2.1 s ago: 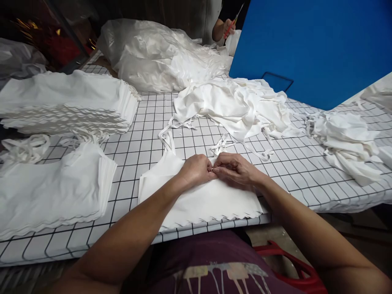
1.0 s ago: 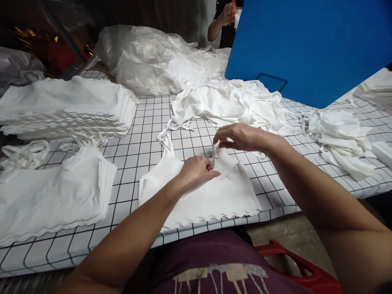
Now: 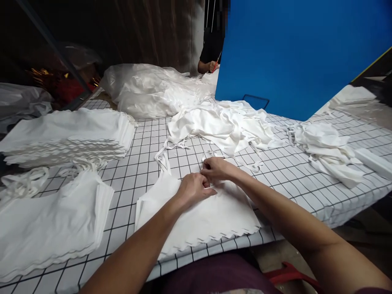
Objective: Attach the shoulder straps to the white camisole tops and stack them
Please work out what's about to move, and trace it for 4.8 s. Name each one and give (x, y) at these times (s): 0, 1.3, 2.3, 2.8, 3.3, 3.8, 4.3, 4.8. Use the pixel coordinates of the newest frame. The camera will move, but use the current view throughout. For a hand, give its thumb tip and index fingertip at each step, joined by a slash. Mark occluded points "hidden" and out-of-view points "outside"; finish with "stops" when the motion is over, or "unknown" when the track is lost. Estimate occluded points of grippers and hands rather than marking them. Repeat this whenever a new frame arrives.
white camisole top: (198, 214) (199, 211) (201, 207) stops
left hand: (216, 191)/(205, 194) (212, 185)/(207, 188) (219, 153)/(214, 153) (212, 153)/(216, 160) (221, 176)/(218, 173) (222, 179)/(219, 173) (222, 184)/(222, 181) (217, 183)/(213, 179)
right hand: (202, 173)/(208, 173) (220, 133)/(217, 130) (216, 144)/(210, 139) (213, 140)/(204, 129) (220, 139)/(210, 124) (220, 139)/(211, 123) (214, 137)/(209, 129) (209, 141)/(208, 136)

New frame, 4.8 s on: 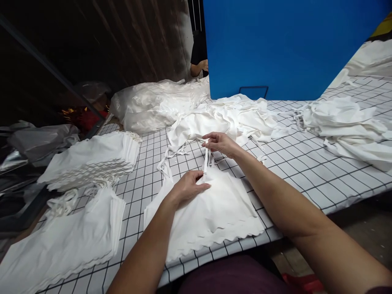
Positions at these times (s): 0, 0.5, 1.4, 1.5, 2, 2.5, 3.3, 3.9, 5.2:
white camisole top: (205, 212) (204, 207) (208, 209) (207, 209) (206, 213) (206, 213) (202, 214) (202, 214) (198, 218)
left hand: (213, 186)/(211, 182) (216, 179)/(210, 163) (188, 205)/(189, 187) (176, 217)/(178, 199) (158, 236)/(153, 216) (149, 237)/(150, 217) (177, 201)/(180, 192) (178, 201)/(181, 191) (179, 200)/(177, 183)
right hand: (203, 145)/(202, 140) (204, 150)/(200, 146) (237, 198)/(249, 200) (238, 201)/(248, 202) (248, 206)/(250, 194) (245, 206)/(245, 196) (169, 182)/(175, 181) (167, 179)/(169, 176) (174, 209)/(187, 207)

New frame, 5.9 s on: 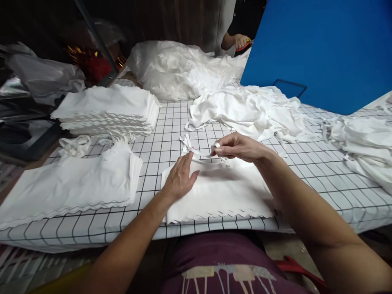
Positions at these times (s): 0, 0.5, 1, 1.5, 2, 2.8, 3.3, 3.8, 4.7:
left hand: (199, 170)/(196, 149) (185, 159)/(182, 151) (195, 164)/(196, 164) (189, 164)/(191, 165) (190, 169)/(190, 169) (194, 176)/(186, 179) (194, 177)/(186, 178) (193, 177)/(190, 178) (193, 176)/(190, 175)
right hand: (217, 153)/(216, 160) (193, 151)/(201, 157) (191, 151)/(199, 159) (191, 158)/(184, 152) (192, 164)/(194, 165) (189, 172)/(192, 173) (191, 171)/(193, 172) (194, 173)/(196, 173) (199, 162)/(192, 158)

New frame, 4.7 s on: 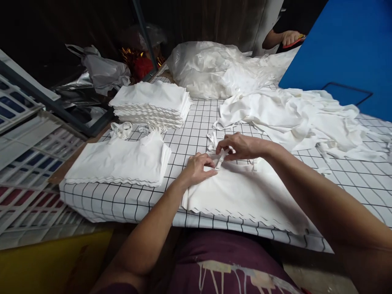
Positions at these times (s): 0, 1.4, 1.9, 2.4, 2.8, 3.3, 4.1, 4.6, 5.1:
white camisole top: (240, 194) (239, 184) (254, 174) (271, 206) stops
white camisole top: hidden hidden hidden hidden (288, 136) (302, 133) hidden (317, 192) (282, 194)
left hand: (217, 172)/(214, 171) (219, 170)/(222, 154) unknown
right hand: (225, 159)/(218, 155) (205, 128)/(216, 130) (220, 135)/(221, 127) (268, 192)/(267, 174) (271, 194)/(266, 174) (291, 150)/(297, 147) unknown

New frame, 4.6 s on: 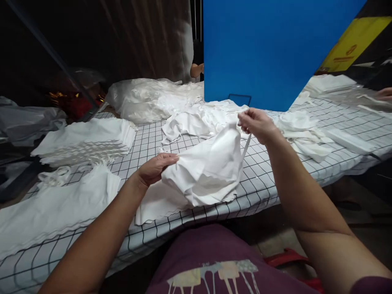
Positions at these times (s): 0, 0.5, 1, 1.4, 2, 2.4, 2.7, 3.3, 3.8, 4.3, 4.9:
white camisole top: (208, 167) (202, 178) (205, 172) (221, 179) (254, 152) (228, 178) (223, 179) (250, 193) (247, 194) (227, 183) (221, 175)
left hand: (181, 160)/(181, 166) (188, 185)/(184, 187) (167, 163)/(166, 164) (203, 165)/(200, 170) (206, 139)/(207, 139) (194, 186)/(197, 187) (192, 184)/(196, 184) (226, 158)/(225, 161) (219, 168)/(220, 166) (171, 165)/(169, 168) (200, 155)/(200, 154)
right hand: (237, 113)/(244, 119) (219, 184)/(222, 182) (244, 160)/(246, 162) (253, 184)/(245, 167) (286, 139)/(294, 134) (251, 185)/(250, 184) (234, 172)/(236, 175) (303, 213)/(289, 196) (266, 177)/(272, 185) (290, 170)/(286, 173) (236, 177)/(234, 182)

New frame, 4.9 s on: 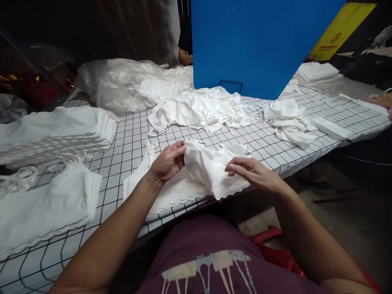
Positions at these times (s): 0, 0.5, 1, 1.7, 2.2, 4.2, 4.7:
white camisole top: (214, 167) (223, 164) (241, 164) (240, 156) (237, 159) (310, 72) (165, 65)
left hand: (191, 147)/(191, 146) (211, 155)/(208, 141) (231, 165)/(227, 133) (238, 148)/(240, 143) (230, 151)/(225, 141) unknown
right hand: (229, 168)/(227, 173) (239, 162)/(233, 159) (260, 146)/(260, 149) (250, 124)/(245, 135) (247, 144)/(247, 129) outside/(296, 48) (190, 41)/(200, 36)

